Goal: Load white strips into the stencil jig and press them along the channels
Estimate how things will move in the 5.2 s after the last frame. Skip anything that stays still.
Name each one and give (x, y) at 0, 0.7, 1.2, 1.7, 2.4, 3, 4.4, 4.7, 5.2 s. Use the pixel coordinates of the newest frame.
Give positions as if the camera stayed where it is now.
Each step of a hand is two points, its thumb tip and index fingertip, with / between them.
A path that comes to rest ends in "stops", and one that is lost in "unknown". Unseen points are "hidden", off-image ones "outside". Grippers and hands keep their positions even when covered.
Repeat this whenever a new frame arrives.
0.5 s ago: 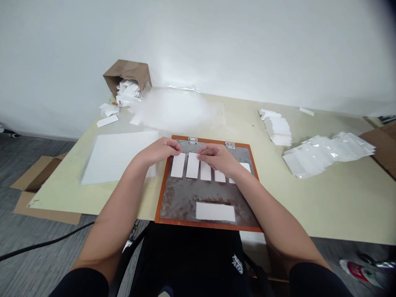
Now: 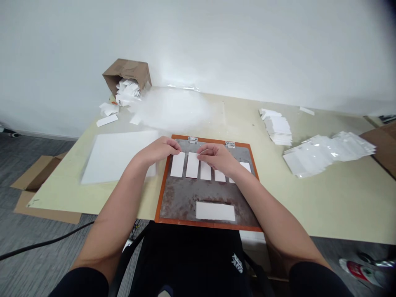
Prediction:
right hand: (196, 156)/(198, 156) (197, 157)/(197, 156) (196, 157)/(197, 156) (196, 157)/(197, 157) (196, 157)/(197, 157) (197, 158)/(196, 157) (195, 164)/(196, 163) stops

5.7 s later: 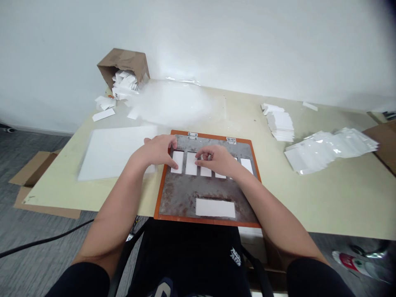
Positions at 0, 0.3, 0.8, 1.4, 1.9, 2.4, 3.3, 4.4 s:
left hand: (178, 167)/(173, 151) (178, 167)/(173, 152) (183, 166)/(178, 152) (179, 168)/(178, 155) (179, 167)/(179, 155) (178, 167)/(179, 156) (178, 167)/(178, 156) (167, 150)/(173, 147)
right hand: (195, 161)/(197, 160) (196, 162)/(197, 161) (197, 161)/(198, 160) (200, 160)/(200, 160) (200, 160)/(200, 161) (199, 161)/(201, 162) (200, 161)/(201, 162) (215, 212)/(207, 202)

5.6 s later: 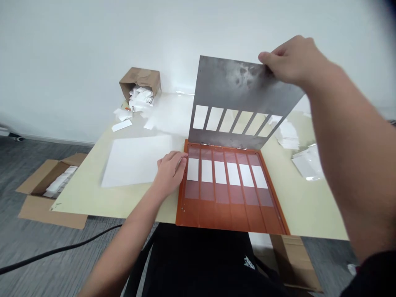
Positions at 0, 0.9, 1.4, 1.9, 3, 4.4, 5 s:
grey metal stencil lid: (241, 101) (227, 116) stops
left hand: (183, 159)/(189, 157) (182, 162)/(179, 141) (191, 173)/(187, 145) (197, 192)/(198, 149) (197, 195)/(198, 152) stops
right hand: (262, 54)/(267, 75) (172, 116)/(161, 121) (193, 174)/(190, 160) (193, 180)/(193, 165) (194, 180)/(195, 170) (195, 179)/(196, 172) (195, 178)/(196, 173)

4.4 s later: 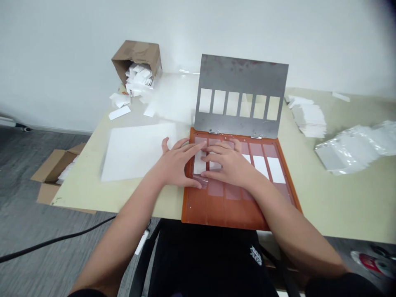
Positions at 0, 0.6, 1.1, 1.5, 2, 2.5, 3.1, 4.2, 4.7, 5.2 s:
left hand: (203, 189)/(206, 143) (204, 190)/(206, 143) (204, 189)/(205, 143) (205, 167)/(204, 137) (202, 158)/(203, 135) (200, 172)/(203, 136) (220, 197)/(206, 171) (227, 196)/(207, 172) (228, 197)/(208, 172) (232, 199)/(207, 173)
right hand: (202, 172)/(203, 164) (202, 172)/(203, 166) (202, 172)/(204, 166) (201, 179)/(203, 164) (203, 167)/(204, 163) (205, 158)/(205, 164) (206, 158)/(203, 158) (206, 156)/(196, 145) (204, 152)/(199, 152) (203, 156)/(200, 163)

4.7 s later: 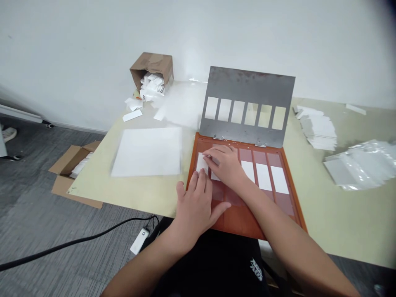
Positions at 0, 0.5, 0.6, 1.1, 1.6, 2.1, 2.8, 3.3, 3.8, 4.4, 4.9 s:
white strip: (202, 163) (202, 163) (202, 163) (202, 163) (202, 163) (202, 163) (202, 163) (202, 163) (202, 163) (201, 163) (314, 156)
left hand: (228, 201)/(210, 176) (231, 204)/(209, 176) (231, 204)/(209, 176) (233, 206)/(209, 176) (232, 206)/(209, 176) (233, 206)/(208, 176) (232, 207)/(208, 176) (231, 207)/(208, 176) (229, 205)/(208, 174) (223, 203)/(208, 175) (222, 210)/(220, 182)
right hand: (208, 156)/(202, 156) (206, 160)/(203, 167) (206, 160)/(203, 167) (207, 162)/(204, 169) (207, 162)/(204, 168) (207, 162)/(204, 169) (207, 162)/(205, 170) (215, 168)/(200, 170) (218, 157)/(209, 159) (206, 160)/(206, 158) (324, 149)/(315, 135)

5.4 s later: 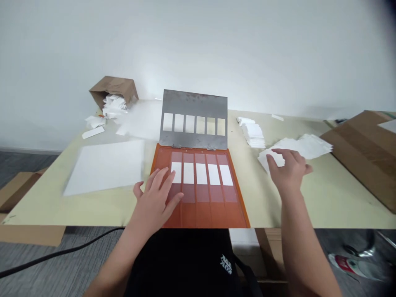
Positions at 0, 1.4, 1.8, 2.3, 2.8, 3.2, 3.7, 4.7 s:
left hand: (178, 192)/(175, 175) (168, 194)/(167, 180) (168, 194)/(167, 180) (168, 194)/(167, 180) (169, 196)/(168, 180) (170, 183)/(164, 168) (166, 172)/(165, 160) (187, 201)/(180, 183)
right hand: (270, 155)/(272, 151) (175, 181)/(176, 172) (175, 180)/(175, 172) (175, 181)/(176, 172) (175, 181)/(175, 173) (174, 177)/(175, 174) (174, 181)/(176, 173) (178, 171)/(178, 174)

